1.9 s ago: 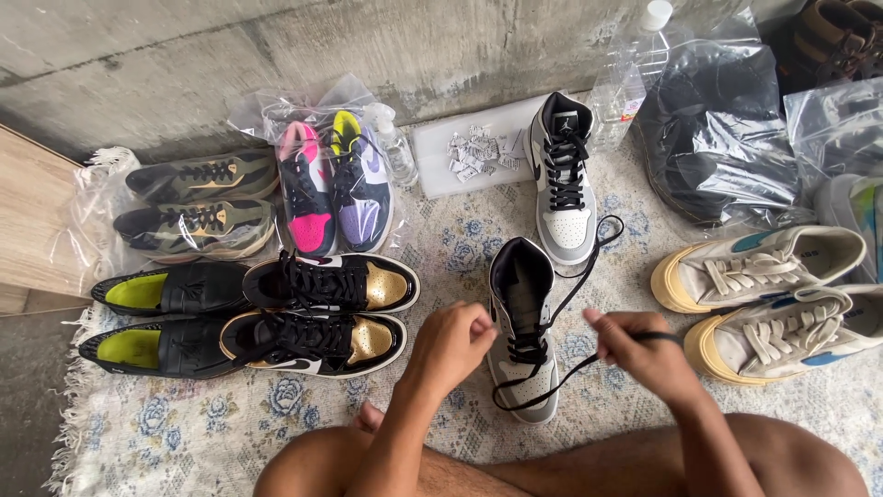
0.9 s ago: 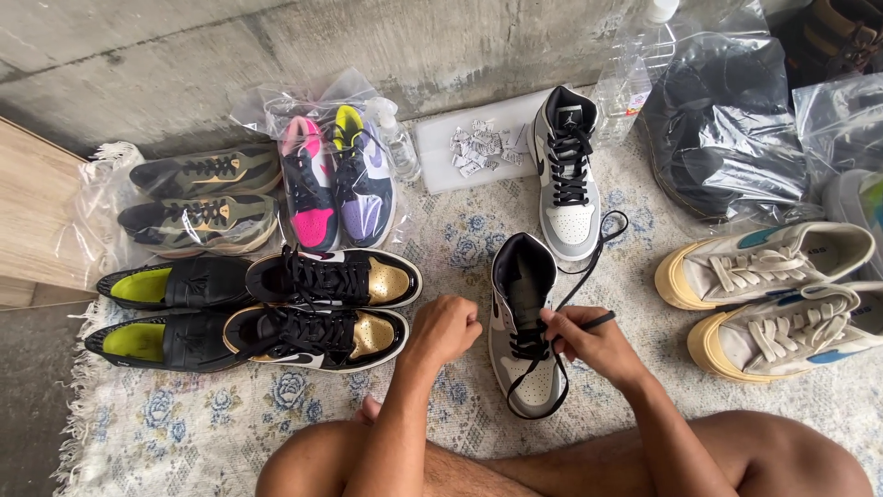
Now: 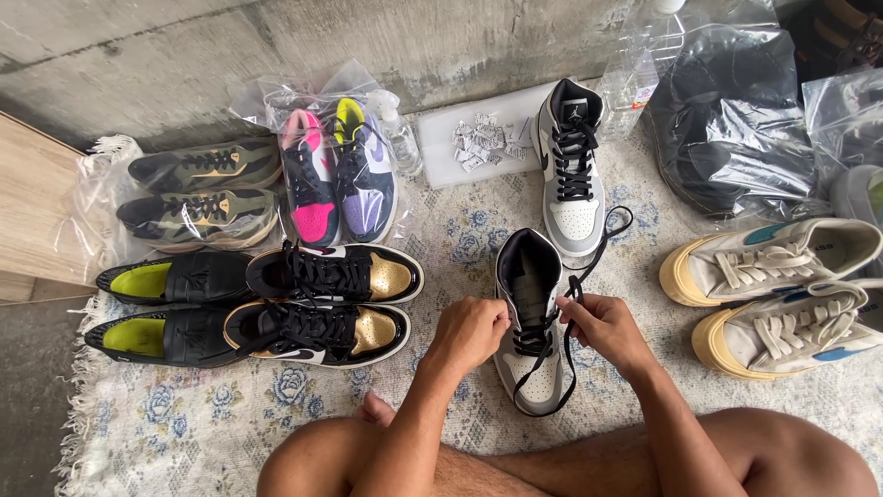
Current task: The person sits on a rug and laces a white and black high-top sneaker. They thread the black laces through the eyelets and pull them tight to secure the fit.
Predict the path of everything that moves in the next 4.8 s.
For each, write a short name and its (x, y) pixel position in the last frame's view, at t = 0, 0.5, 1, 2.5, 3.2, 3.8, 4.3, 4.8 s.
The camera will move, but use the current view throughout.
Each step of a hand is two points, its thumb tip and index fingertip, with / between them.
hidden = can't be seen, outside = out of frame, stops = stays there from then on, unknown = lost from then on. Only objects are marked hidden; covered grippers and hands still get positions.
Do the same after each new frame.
black shoelace: (552, 335) (553, 336) (552, 335) (572, 318) (568, 311) (532, 321) (529, 328) (536, 337)
left hand: (503, 325)/(498, 335) (490, 322)/(492, 330) (503, 336)/(496, 329) (599, 373)/(580, 387) (536, 307)/(539, 296) (357, 246)/(368, 232) (408, 285)/(419, 242) (529, 329)/(532, 315)
right hand: (563, 302)/(562, 324) (565, 301)/(562, 324) (561, 301)/(560, 325) (607, 304)/(624, 331) (582, 310)/(580, 298) (543, 324)/(556, 337) (541, 328)/(555, 339) (544, 345)/(551, 336)

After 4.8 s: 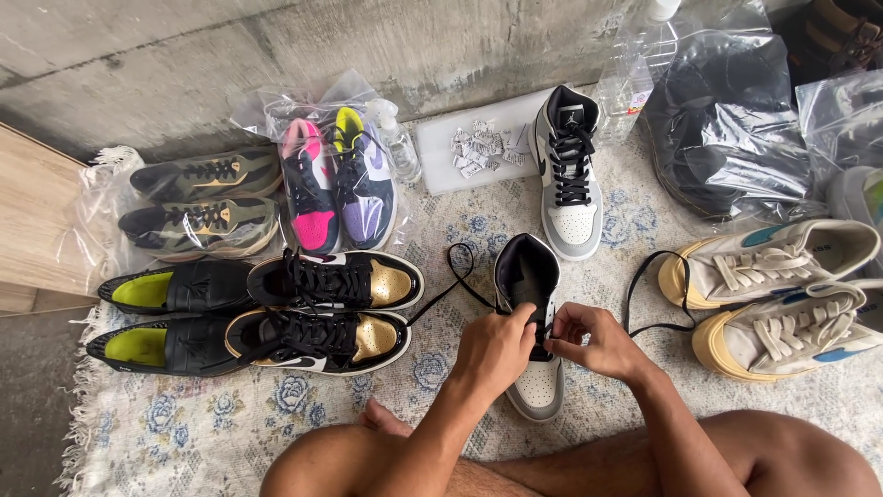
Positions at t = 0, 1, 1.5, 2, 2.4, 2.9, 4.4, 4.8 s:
left hand: (532, 333)/(534, 319) (537, 321)/(537, 315) (542, 338)/(538, 343) (546, 355)/(532, 352) (529, 338)/(524, 340) (514, 330)/(512, 323) (533, 329)/(532, 321) (534, 330)/(527, 328)
right hand: (546, 349)/(554, 340) (547, 351)/(555, 342) (546, 351)/(554, 340) (545, 346)/(554, 338) (546, 348)/(559, 341) (545, 348)/(554, 340) (573, 325)/(575, 339) (557, 336)/(561, 337)

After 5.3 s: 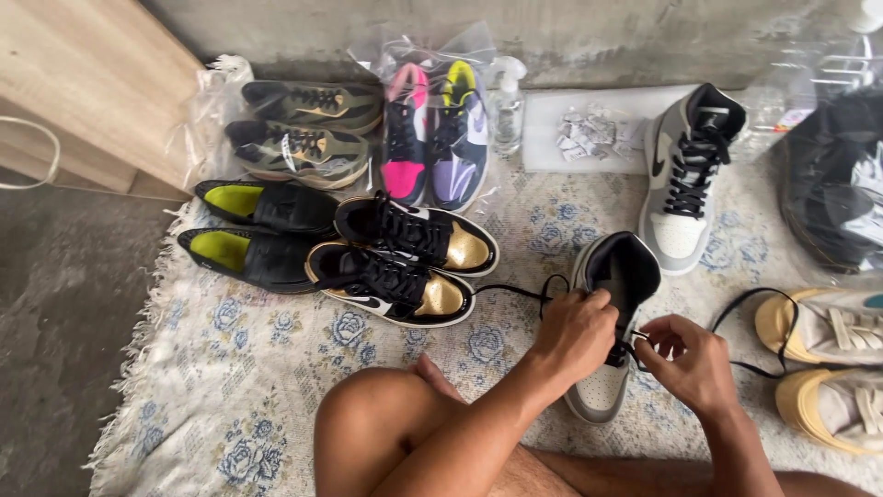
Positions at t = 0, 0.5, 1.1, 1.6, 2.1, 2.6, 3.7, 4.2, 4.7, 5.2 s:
left hand: (604, 324)/(600, 333) (618, 326)/(610, 325) (618, 331)/(611, 323) (622, 329)/(612, 333) (594, 280)/(587, 288) (600, 296)/(607, 275) (602, 291)/(602, 290) (583, 349)/(576, 332) (599, 318)/(593, 324) (608, 316)/(608, 303)
right hand: (642, 346)/(642, 338) (677, 337)/(684, 362) (651, 337)/(656, 348) (666, 332)/(668, 341) (663, 331)/(662, 334) (642, 341)/(643, 329) (665, 341)/(667, 346) (639, 342)/(641, 330) (643, 342)/(640, 340) (651, 336)/(648, 342)

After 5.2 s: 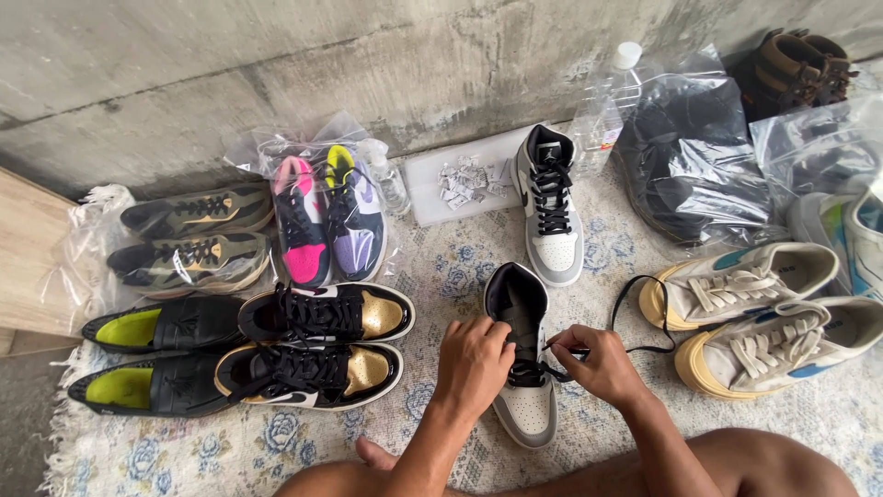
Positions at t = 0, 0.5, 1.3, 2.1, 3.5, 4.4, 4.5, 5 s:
black shoelace: (533, 371) (550, 369) (547, 368) (536, 374) (589, 353) (519, 388) (481, 385) (530, 362)
left hand: (511, 342)/(507, 330) (519, 341)/(511, 337) (522, 342)/(518, 360) (515, 309)/(502, 309) (519, 331)/(515, 331) (499, 358)/(494, 343) (488, 373)/(494, 340) (506, 374)/(513, 349)
right hand: (553, 348)/(554, 354) (595, 335)/(592, 340) (543, 353)/(545, 351) (549, 357)/(557, 356) (693, 336)/(690, 342) (278, 364)/(279, 341) (217, 434)/(223, 407) (786, 209)/(747, 242)

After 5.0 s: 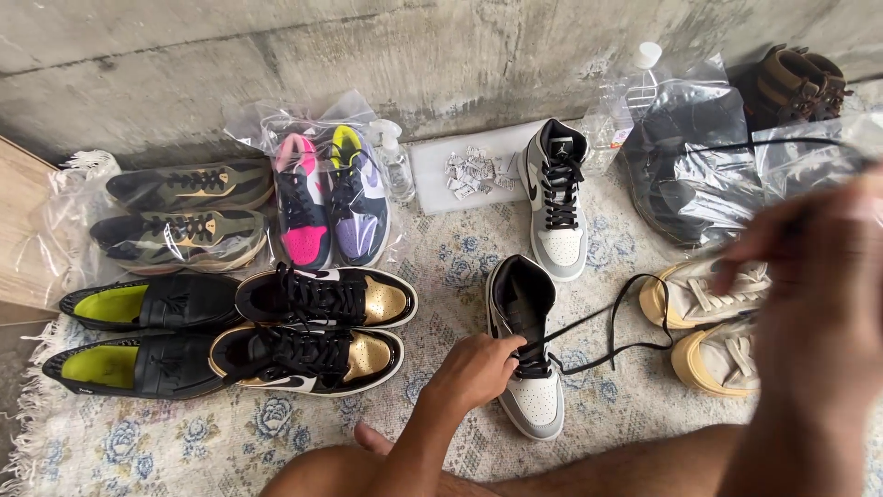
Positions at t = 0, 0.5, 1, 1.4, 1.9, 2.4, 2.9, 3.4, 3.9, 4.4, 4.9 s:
black shoelace: (555, 351) (597, 360) (567, 352) (560, 359) (549, 355) (547, 360) (565, 356) (540, 361) stops
left hand: (514, 364)/(520, 340) (521, 363)/(517, 361) (543, 362)/(535, 373) (557, 343)/(549, 366) (563, 215)/(559, 239) (471, 239)/(447, 207) (539, 374)/(537, 343) (512, 362)/(512, 366) stops
right hand: (829, 206)/(787, 237) outside/(873, 359) (611, 320)/(618, 285) (542, 380)/(559, 368) (535, 381)/(578, 388) (563, 380)/(596, 396) (661, 346)/(681, 371) (575, 349)/(571, 322) (559, 369)/(561, 364) (558, 349)/(563, 352) (586, 328)/(597, 312)

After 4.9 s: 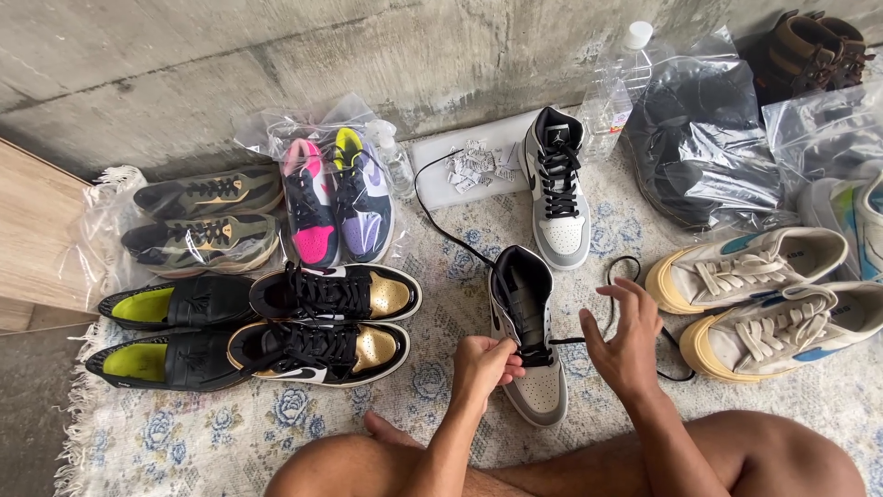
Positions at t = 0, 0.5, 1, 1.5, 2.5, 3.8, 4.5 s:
left hand: (512, 345)/(517, 353) (514, 343)/(519, 356) (521, 351)/(523, 357) (517, 349)/(513, 358) (519, 367)/(515, 373) (495, 380)/(491, 389) (491, 376)/(485, 369)
right hand: (584, 316)/(595, 299) (546, 354)/(557, 347) (551, 363)/(560, 361) (551, 363)/(561, 362) (552, 362)/(561, 362) (545, 362)/(559, 363) (545, 361)/(560, 362)

